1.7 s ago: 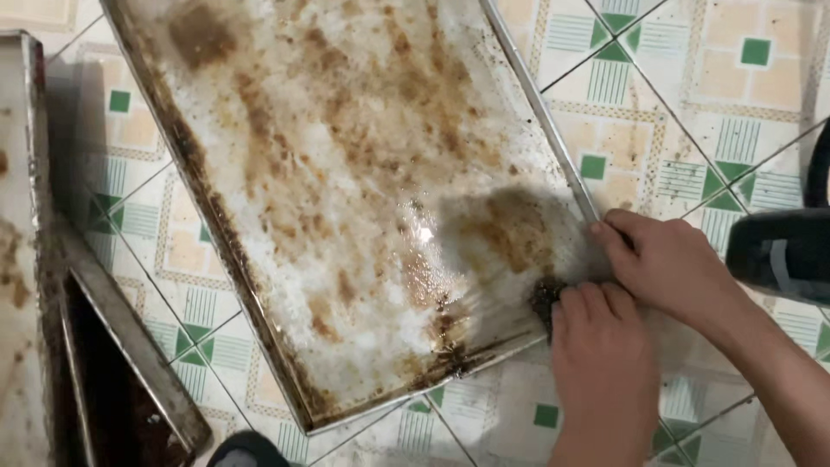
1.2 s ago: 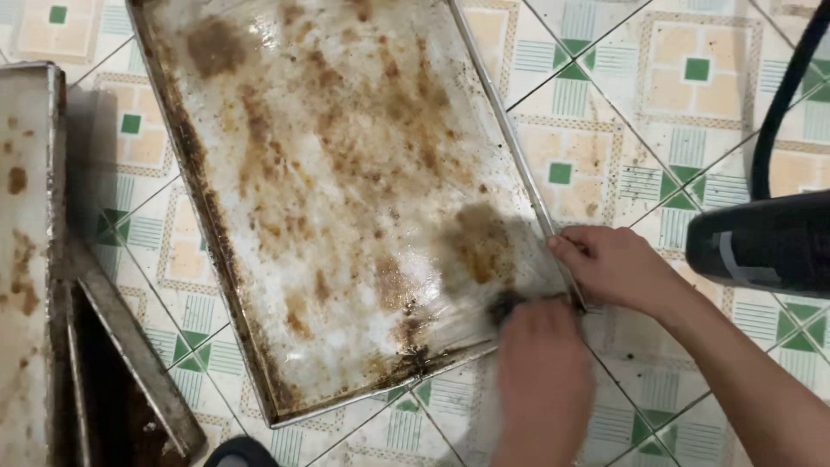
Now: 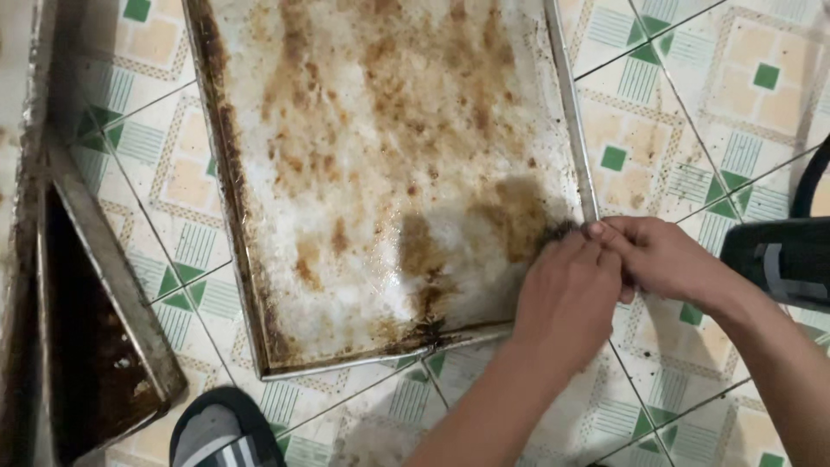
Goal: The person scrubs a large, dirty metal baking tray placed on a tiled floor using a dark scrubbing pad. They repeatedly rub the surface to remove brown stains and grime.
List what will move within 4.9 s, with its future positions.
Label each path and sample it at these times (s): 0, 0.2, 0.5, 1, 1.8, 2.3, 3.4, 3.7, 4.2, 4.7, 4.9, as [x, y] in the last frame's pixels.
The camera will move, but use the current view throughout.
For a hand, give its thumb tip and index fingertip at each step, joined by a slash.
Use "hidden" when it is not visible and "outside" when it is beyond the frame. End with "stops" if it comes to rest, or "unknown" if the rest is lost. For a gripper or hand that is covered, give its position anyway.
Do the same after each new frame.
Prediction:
large stained metal baking tray: [385, 88] [382, 89] [381, 96] [389, 82] [382, 92] [383, 91] [418, 98] [443, 125] [424, 129] [439, 116] [453, 119]
dark steel wool scrubbing pad: [560, 240] [562, 256] [565, 272] [556, 280] [541, 292] [529, 267] [456, 178] [438, 179] [572, 231] [587, 192] [606, 209]
left hand: [608, 286]/[605, 284] [583, 311]/[612, 260] [602, 327]/[616, 298] [600, 322]/[596, 289] [599, 323]/[589, 279] [574, 305]/[579, 274] [464, 225]/[483, 209] [454, 224]/[464, 189] [562, 284]/[578, 269] [596, 215]/[613, 210] [599, 246]/[622, 231]
right hand: [587, 231]/[600, 272] [587, 229]/[600, 271] [582, 228]/[612, 269] [580, 229]/[587, 270] [575, 231]/[582, 271] [574, 234]/[578, 275] [647, 220]/[686, 157] [586, 264]/[643, 238] [587, 295]/[630, 236] [596, 290]/[636, 235] [603, 289]/[647, 232]

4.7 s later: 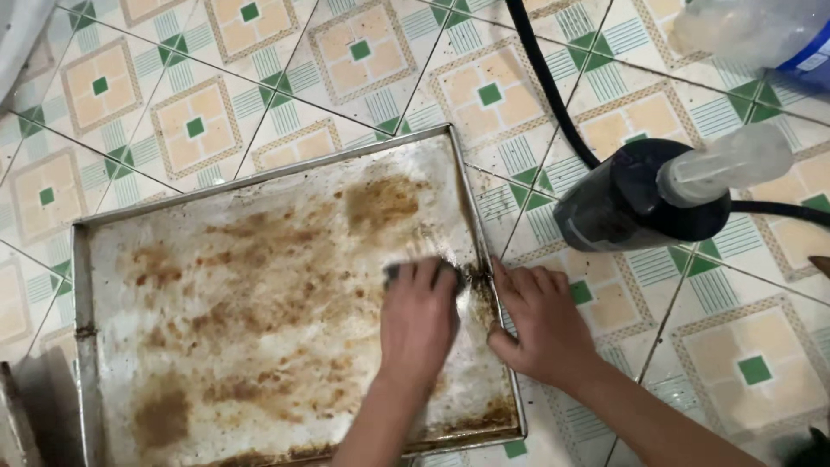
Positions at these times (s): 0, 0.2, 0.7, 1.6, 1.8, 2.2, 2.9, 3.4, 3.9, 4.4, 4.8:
dark steel wool scrubbing pad: [423, 276] [440, 282] [434, 278] [427, 238] [426, 242] [415, 247] [389, 252] [367, 275] [441, 284] [452, 312] [454, 302]
left hand: [442, 286]/[450, 274] [456, 311]/[462, 289] [442, 288]/[457, 274] [448, 252]/[456, 246] [453, 252]/[457, 248] [456, 269]/[460, 262] [437, 284]/[445, 281] [420, 294]/[424, 281] [476, 302]/[478, 291] [488, 319]/[492, 316] [481, 310]/[485, 310]

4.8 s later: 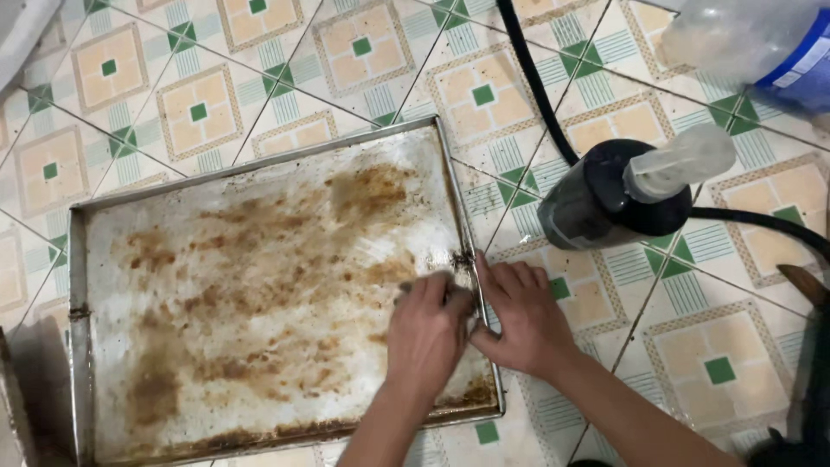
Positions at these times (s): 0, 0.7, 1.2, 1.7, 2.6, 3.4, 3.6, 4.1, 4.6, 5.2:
large stained metal baking tray: [278, 294] [275, 301] [274, 299] [271, 305] [257, 299] [266, 297] [267, 303] [267, 306] [241, 322] [254, 328]
dark steel wool scrubbing pad: [434, 293] [428, 261] [361, 248] [397, 265] [423, 250] [401, 252] [411, 305] [423, 338] [450, 348] [452, 365]
left hand: [459, 303]/[464, 303] [443, 268]/[448, 263] [405, 252]/[389, 238] [420, 272]/[424, 259] [442, 263]/[446, 264] [419, 261]/[426, 261] [438, 316]/[435, 288] [459, 364]/[463, 352] [474, 365]/[454, 354] [473, 347]/[469, 339]
right hand: [483, 332]/[475, 261] [479, 332]/[471, 265] [481, 328]/[472, 261] [477, 279]/[490, 257] [475, 278]/[471, 257] [472, 285]/[470, 256] [479, 275]/[471, 251] [490, 260]/[477, 244] [460, 283]/[482, 326] [457, 294]/[498, 312]

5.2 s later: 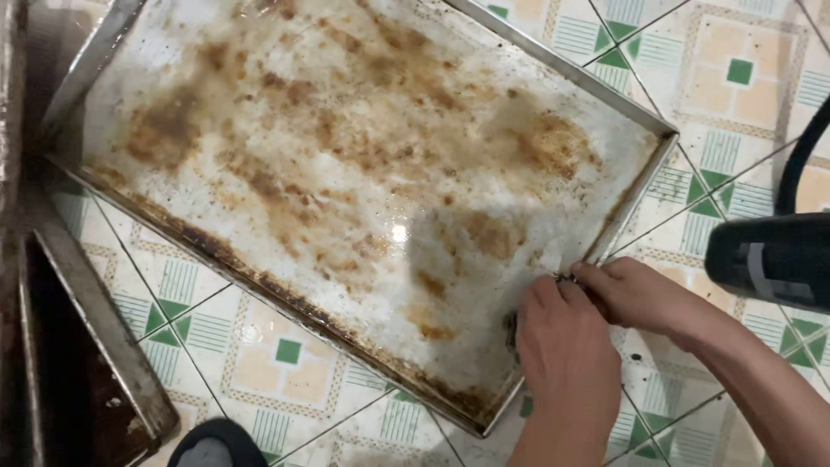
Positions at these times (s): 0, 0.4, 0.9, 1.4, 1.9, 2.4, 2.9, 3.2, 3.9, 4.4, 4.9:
large stained metal baking tray: [363, 169] [357, 153] [353, 167] [361, 160] [368, 164] [359, 155] [378, 156] [378, 156] [373, 157] [378, 151] [381, 141]
dark steel wool scrubbing pad: [529, 324] [522, 311] [507, 352] [524, 321] [532, 311] [516, 329] [437, 274] [437, 272] [441, 270] [442, 267] [507, 356]
left hand: [567, 321]/[565, 310] [571, 318]/[571, 312] [562, 365]/[557, 340] [567, 344]/[574, 313] [582, 351]/[580, 305] [562, 353]/[567, 327] [477, 306]/[470, 269] [470, 307]/[476, 268] [471, 306]/[482, 266] [466, 290]/[484, 254] [532, 371]/[532, 346]
right hand: [565, 258]/[608, 301] [567, 255]/[605, 295] [569, 255]/[614, 292] [569, 256]/[619, 296] [571, 256]/[615, 297] [574, 254]/[610, 301] [592, 288]/[575, 303] [558, 327]/[555, 332] [618, 286]/[573, 268] [614, 277]/[614, 298] [583, 262]/[589, 318]

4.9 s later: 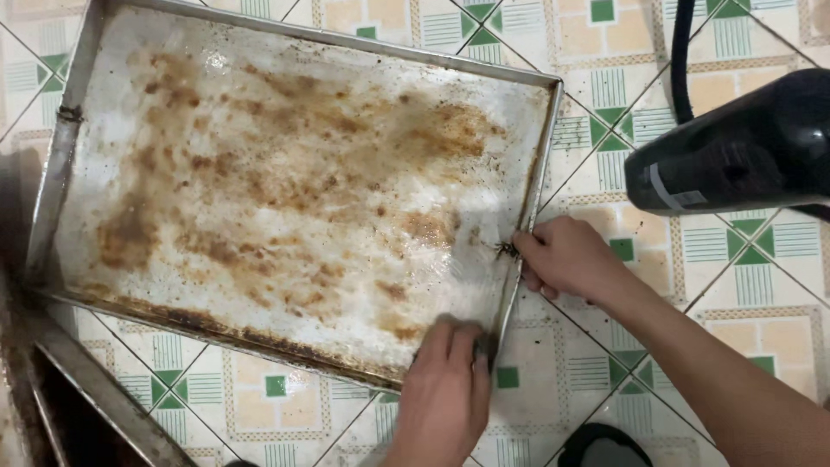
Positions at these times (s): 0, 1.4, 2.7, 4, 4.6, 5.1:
large stained metal baking tray: [293, 189] [292, 184] [292, 184] [307, 159] [297, 155] [304, 141]
dark steel wool scrubbing pad: [460, 345] [492, 323] [434, 237] [413, 156] [488, 151] [504, 225]
left hand: [485, 353]/[482, 329] [528, 349]/[533, 345] [467, 251]/[474, 242] [427, 193]/[434, 144] [497, 192]/[514, 184] [517, 248]/[529, 239]
right hand: [515, 237]/[533, 287] [504, 193]/[515, 227] [511, 174]/[534, 223] [532, 283]/[552, 228] [543, 282]/[545, 226] [548, 292]/[556, 249]

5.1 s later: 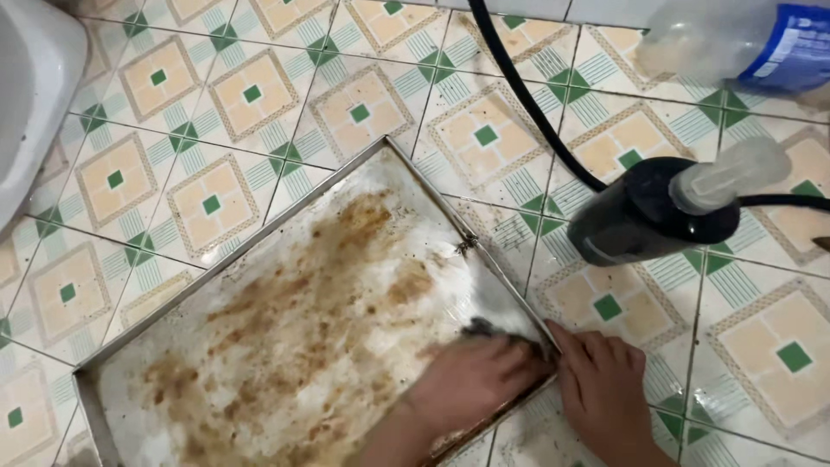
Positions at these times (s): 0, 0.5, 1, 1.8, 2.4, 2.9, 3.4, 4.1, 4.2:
large stained metal baking tray: [305, 340] [313, 346] [306, 348] [317, 350] [309, 356] [303, 354] [303, 365] stops
dark steel wool scrubbing pad: [495, 340] [399, 251] [389, 253] [423, 280] [453, 304] [399, 278] [493, 344] [509, 365] [493, 349]
left hand: [516, 356]/[522, 343] [428, 273]/[441, 266] [416, 270]/[429, 264] [429, 299]/[447, 282] [456, 310]/[477, 282] [436, 303]/[432, 274] [518, 359]/[542, 331] [553, 376]/[553, 352] [532, 355]/[534, 330]
right hand: [568, 369]/[553, 327] [570, 372]/[555, 331] [564, 374]/[549, 333] [569, 370]/[555, 332] [565, 367]/[551, 328] [570, 364]/[556, 328] [578, 361]/[561, 334] [581, 353]/[562, 341] [580, 351]/[560, 332]

